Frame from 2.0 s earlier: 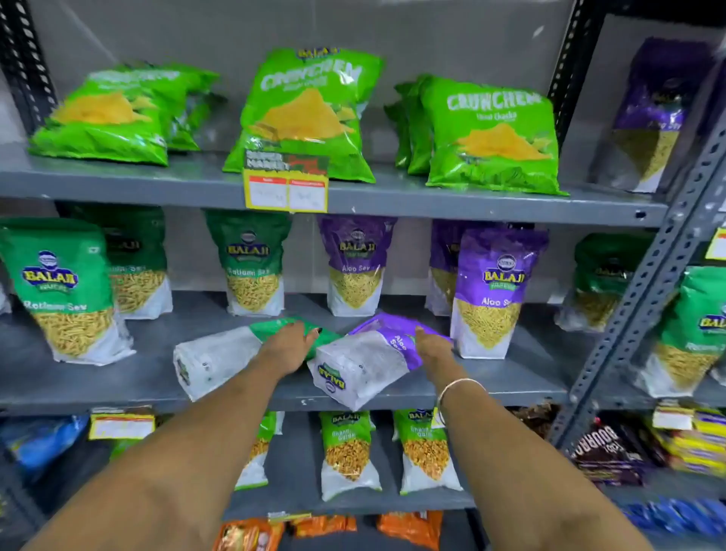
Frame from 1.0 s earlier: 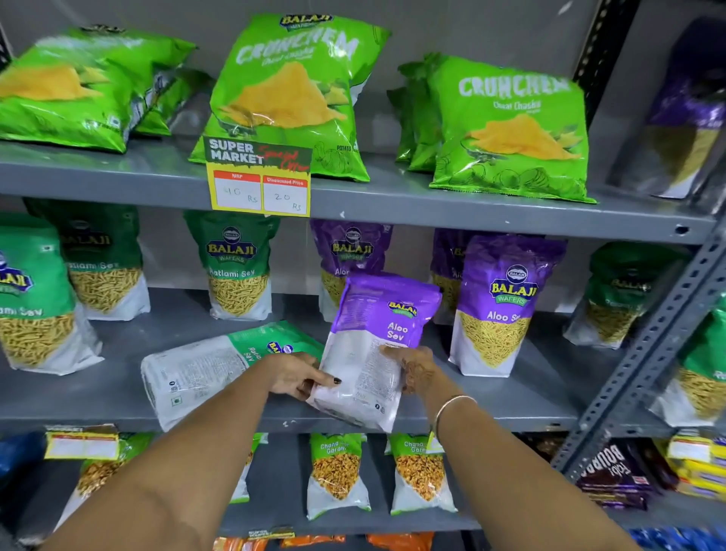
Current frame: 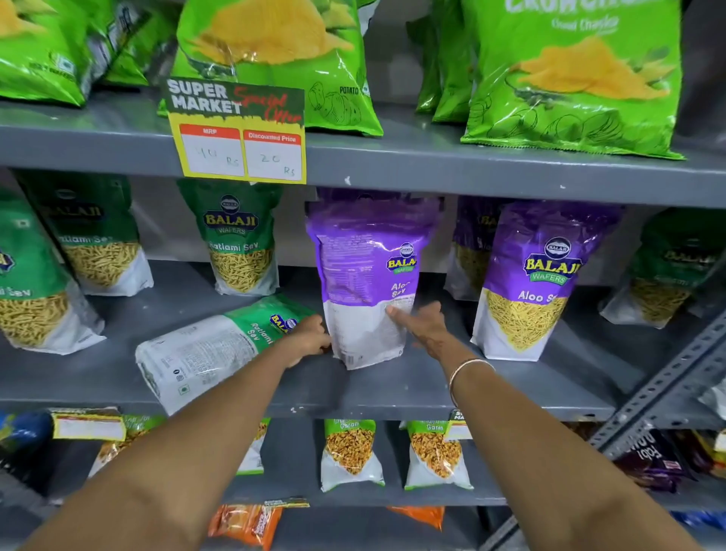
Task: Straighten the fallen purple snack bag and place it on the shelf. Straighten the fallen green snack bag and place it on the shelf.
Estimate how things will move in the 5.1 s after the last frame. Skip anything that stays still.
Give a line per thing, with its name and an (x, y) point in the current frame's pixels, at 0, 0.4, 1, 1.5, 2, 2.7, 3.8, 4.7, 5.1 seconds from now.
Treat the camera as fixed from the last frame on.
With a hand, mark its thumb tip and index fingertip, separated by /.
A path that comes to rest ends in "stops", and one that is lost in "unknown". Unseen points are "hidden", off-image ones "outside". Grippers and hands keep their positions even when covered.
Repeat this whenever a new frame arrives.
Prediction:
purple Balaji Aloo Sev bag: (369, 282) (371, 300) (383, 287) (376, 282) (383, 282) stops
green Balaji Ratlami Sev bag: (218, 350) (218, 350) (218, 350) (218, 350) (238, 345) (186, 355) (202, 272) (196, 280) (195, 278)
left hand: (333, 347)/(339, 327) (365, 347)/(346, 306) (348, 331)/(336, 301) (364, 331)/(341, 309) (275, 313)/(265, 301) (185, 340)/(173, 350) (182, 329)/(176, 300) (174, 327)/(179, 300) (182, 326)/(190, 297)
right hand: (382, 309)/(415, 311) (383, 351)/(387, 319) (398, 347)/(399, 315) (391, 334)/(398, 307) (393, 345)/(400, 343) (212, 348)/(205, 358) (218, 312)/(249, 284) (180, 350)/(233, 308) (188, 348)/(231, 308)

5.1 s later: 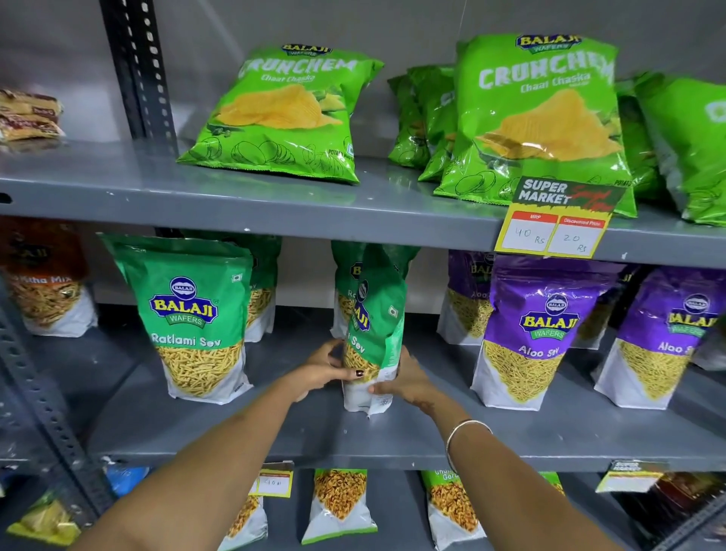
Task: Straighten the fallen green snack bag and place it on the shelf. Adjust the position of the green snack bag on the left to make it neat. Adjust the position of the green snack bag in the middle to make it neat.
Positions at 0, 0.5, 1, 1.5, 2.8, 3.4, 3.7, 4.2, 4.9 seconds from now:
green Balaji Ratlami Sev bag: (189, 318) (189, 318) (189, 318) (189, 318) (192, 343) (187, 349) (187, 351) (170, 353) (170, 353)
left hand: (358, 376)/(346, 345) (352, 372)/(337, 337) (357, 370)/(337, 346) (289, 382)/(275, 390) (167, 418)/(155, 389) (161, 425)/(151, 392) (162, 431)/(145, 394) (250, 448)/(234, 464) (359, 402)/(331, 378)
right hand: (366, 398)/(382, 356) (395, 386)/(403, 349) (395, 376)/(396, 350) (374, 401)/(384, 410) (195, 413)/(228, 382) (192, 417)/(226, 388) (193, 418)/(233, 385) (328, 407)/(356, 402) (394, 392)/(396, 363)

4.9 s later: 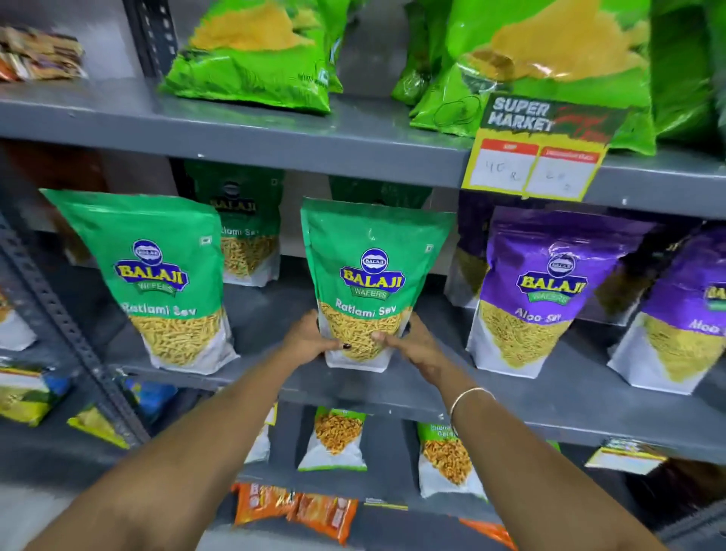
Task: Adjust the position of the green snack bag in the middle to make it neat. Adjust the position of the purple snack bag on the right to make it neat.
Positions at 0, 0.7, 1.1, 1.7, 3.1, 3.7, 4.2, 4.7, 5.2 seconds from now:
purple Balaji Aloo Sev bag: (542, 293) (542, 293) (542, 293) (542, 293) (558, 328) stops
green Balaji Ratlami Sev bag: (370, 284) (362, 304) (364, 303) (352, 309) stops
purple Balaji Aloo Sev bag: (686, 316) (686, 316) (686, 316) (686, 316) (686, 316) (686, 316) outside outside outside
left hand: (345, 349)/(323, 325) (336, 367)/(320, 341) (331, 366)/(320, 340) (324, 395)/(309, 383) (515, 392)/(487, 368) (585, 429)/(574, 443) (658, 361)/(609, 329) (703, 391)/(674, 367) (723, 408)/(667, 378)
right hand: (375, 341)/(384, 315) (366, 361)/(383, 333) (369, 367)/(388, 337) (394, 371)/(429, 348) (564, 380)/(555, 361) (667, 386)/(671, 377) (722, 370)/(725, 349) outside/(713, 369) outside/(718, 386)

